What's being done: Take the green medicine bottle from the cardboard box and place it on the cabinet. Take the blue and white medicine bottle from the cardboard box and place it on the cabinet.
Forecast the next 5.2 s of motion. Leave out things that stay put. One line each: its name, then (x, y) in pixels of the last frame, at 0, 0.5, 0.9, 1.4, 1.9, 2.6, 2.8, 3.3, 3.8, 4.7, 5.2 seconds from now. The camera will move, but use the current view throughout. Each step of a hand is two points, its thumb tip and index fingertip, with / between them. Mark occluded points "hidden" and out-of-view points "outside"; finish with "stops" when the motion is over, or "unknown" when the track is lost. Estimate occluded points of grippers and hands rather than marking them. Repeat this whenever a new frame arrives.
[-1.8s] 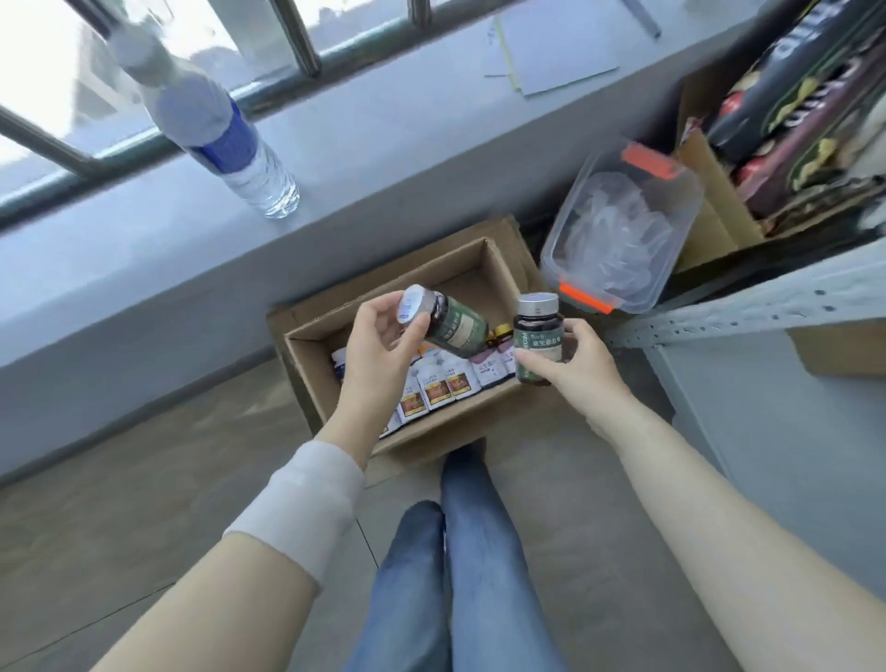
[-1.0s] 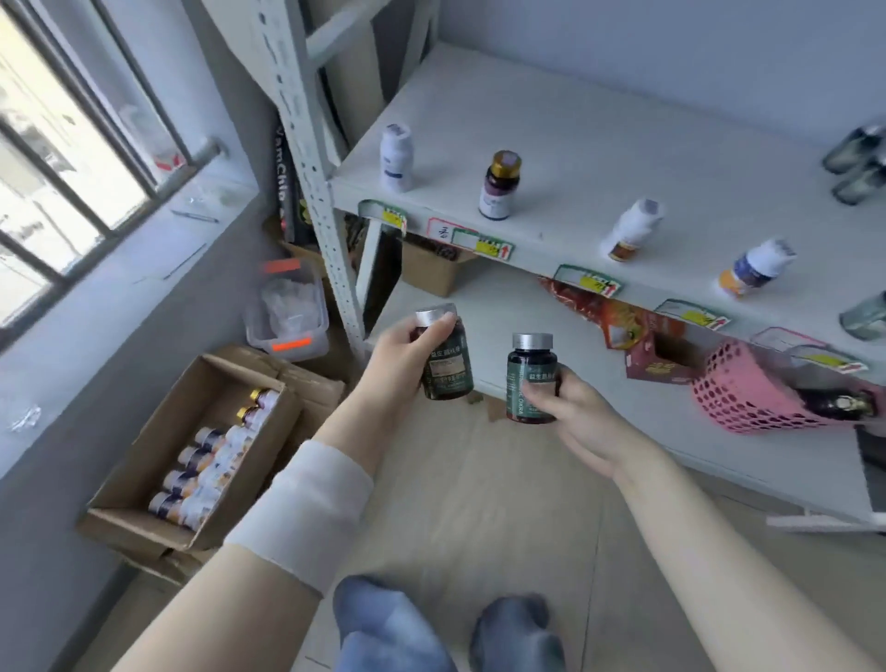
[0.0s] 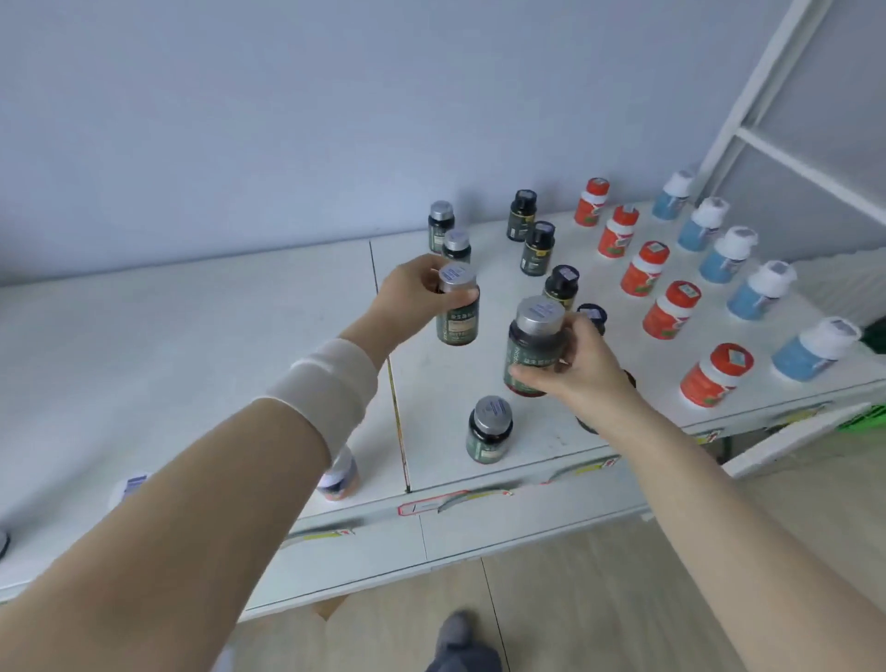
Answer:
green bottle with silver cap: (458, 306) (475, 311) stops
green bottle with silver cap: (536, 346) (486, 360) stops
left hand: (476, 292)/(461, 275) (487, 310)/(478, 288) (490, 311)/(477, 292) (344, 351)/(334, 299) outside outside outside outside outside outside outside
right hand: (507, 369)/(534, 319) (471, 379)/(483, 338) (472, 385)/(479, 345) (479, 341)/(477, 279) outside outside outside outside outside outside outside

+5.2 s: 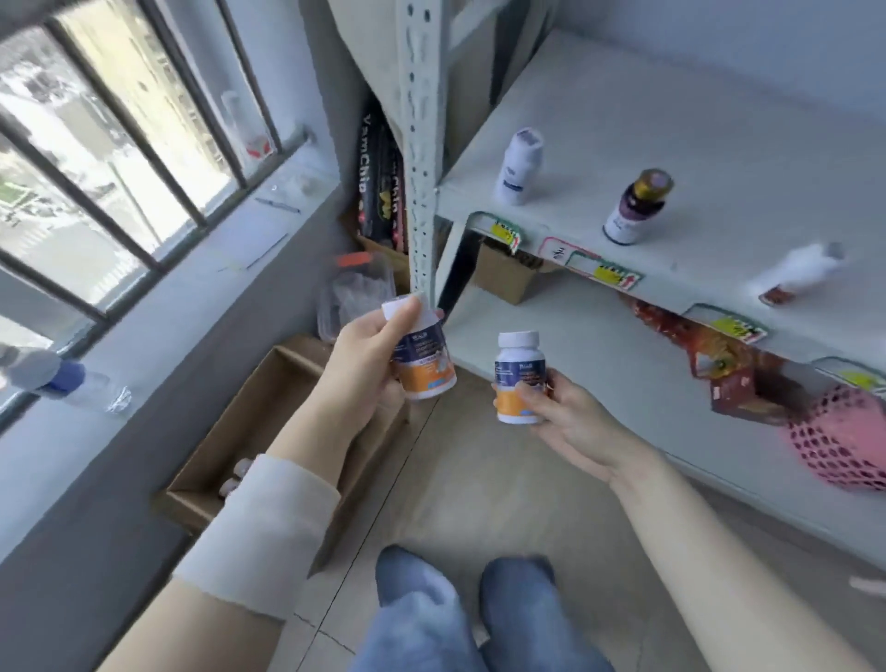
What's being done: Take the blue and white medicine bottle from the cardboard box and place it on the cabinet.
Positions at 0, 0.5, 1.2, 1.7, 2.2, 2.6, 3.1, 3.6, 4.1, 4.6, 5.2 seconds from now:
white bottle with blue and orange label: (419, 349) outside outside outside stops
white bottle with blue and orange label: (519, 378) outside outside outside outside outside stops
left hand: (414, 300)/(436, 314) outside outside outside outside outside (751, 193)/(756, 136) (262, 412)/(226, 380) (210, 514)/(193, 505) (221, 485)/(214, 480) (236, 481)/(227, 475)
right hand: (506, 377)/(500, 376) outside outside outside outside outside (860, 230)/outside (365, 385)/(347, 323) (279, 443)/(264, 413) (256, 456)/(256, 436) (256, 466)/(265, 459)

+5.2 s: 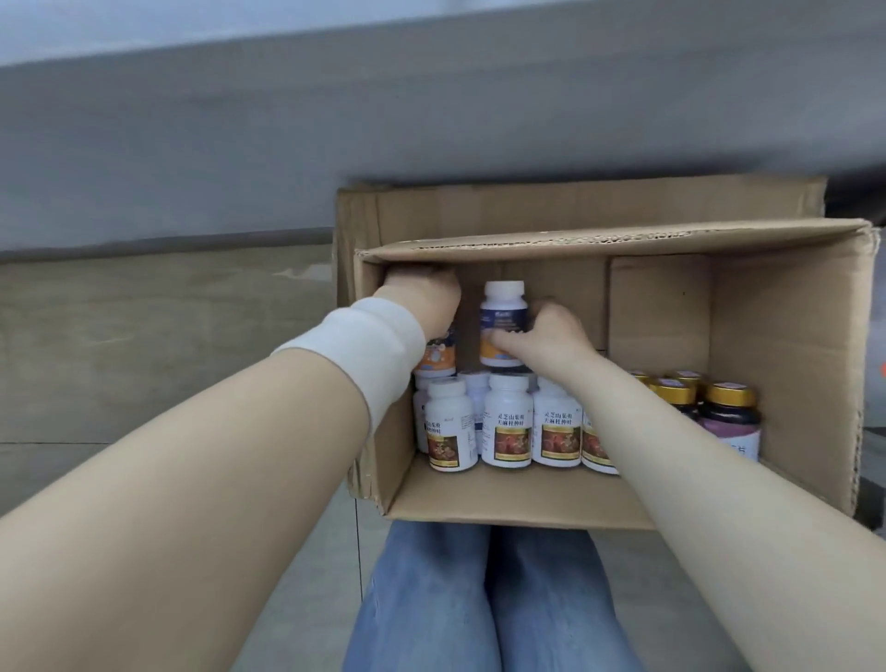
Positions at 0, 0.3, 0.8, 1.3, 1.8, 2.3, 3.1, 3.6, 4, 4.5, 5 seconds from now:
white bottle with blue and orange label: (435, 349) (458, 314) (701, 592) hidden hidden hidden hidden hidden hidden hidden hidden
white bottle with blue and orange label: (504, 324) (563, 315) outside hidden hidden hidden hidden hidden hidden hidden hidden
left hand: (440, 308)/(438, 276) (484, 339)/(458, 285) outside/(826, 421) unknown
right hand: (483, 333)/(502, 333) (542, 322)/(567, 312) outside/(885, 550) unknown

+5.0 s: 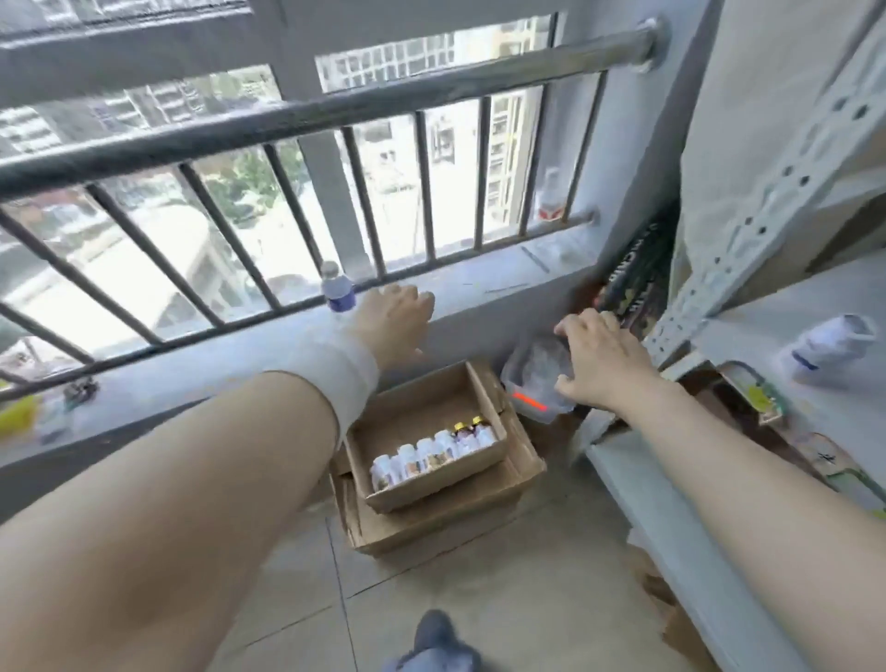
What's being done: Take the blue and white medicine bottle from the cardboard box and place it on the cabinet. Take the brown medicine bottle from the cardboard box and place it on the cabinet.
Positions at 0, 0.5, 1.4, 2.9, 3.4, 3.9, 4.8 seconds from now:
white bottle with brown label: (408, 461) (408, 461) (410, 468) (689, 445) outside outside outside
white bottle with brown label: (429, 454) (429, 454) (430, 463) (739, 568) outside outside outside
left hand: (425, 345)/(425, 305) (386, 450)/(374, 431) (414, 457)/(396, 458) (738, 428)/(718, 453) outside outside outside
right hand: (553, 374)/(557, 324) (458, 422)/(454, 394) (420, 465)/(429, 439) (720, 547)/(716, 539) outside outside outside

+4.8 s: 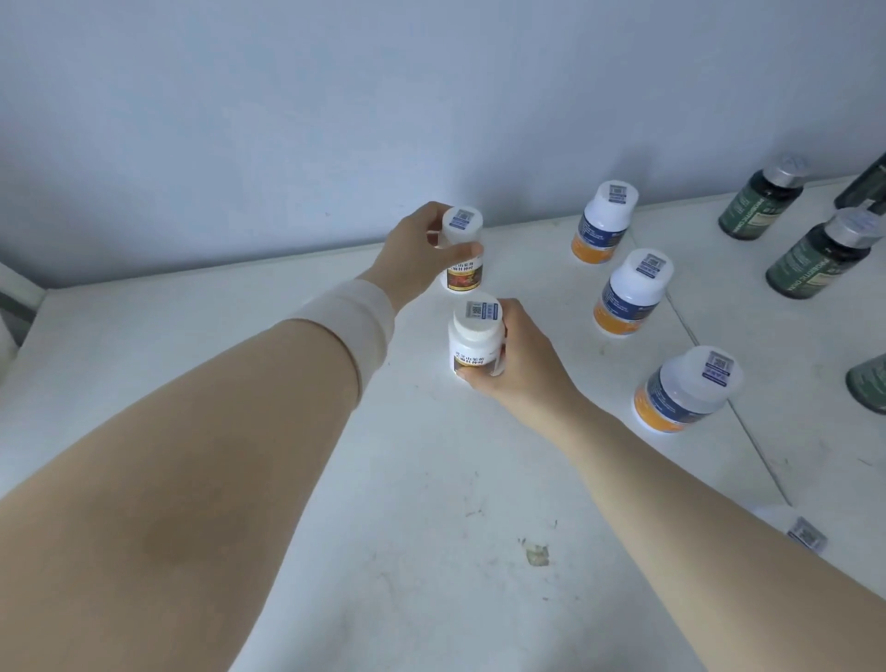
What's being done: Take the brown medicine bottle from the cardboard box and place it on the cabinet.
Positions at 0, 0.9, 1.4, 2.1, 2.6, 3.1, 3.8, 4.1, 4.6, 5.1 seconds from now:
white bottle with brown label: hidden hidden hidden hidden outside outside hidden hidden outside (513, 462)
white bottle with brown label: outside outside outside outside outside outside outside hidden hidden (552, 596)
left hand: (479, 249)/(465, 226) outside unknown
right hand: (456, 364)/(472, 313) outside/(297, 578) unknown

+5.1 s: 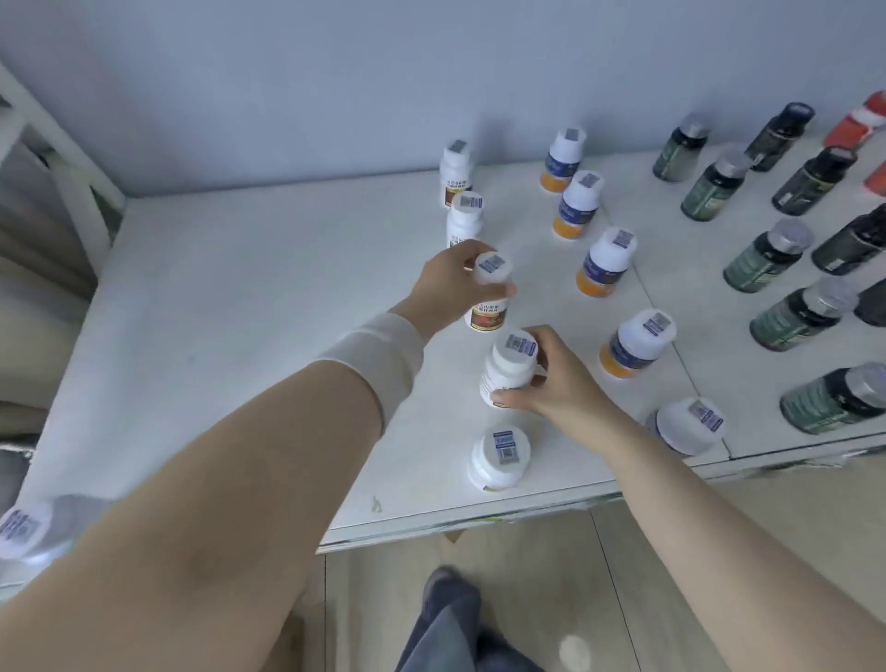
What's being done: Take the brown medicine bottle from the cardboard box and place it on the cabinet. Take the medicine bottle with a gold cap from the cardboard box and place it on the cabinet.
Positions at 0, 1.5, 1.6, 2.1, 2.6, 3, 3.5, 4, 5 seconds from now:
white bottle with brown label: (489, 292) hidden hidden hidden hidden hidden hidden hidden outside
white bottle with brown label: (509, 369) hidden hidden hidden hidden hidden hidden hidden outside
left hand: (514, 288)/(498, 257) outside outside outside outside outside outside outside outside
right hand: (492, 399)/(507, 347) outside outside outside outside outside outside outside outside

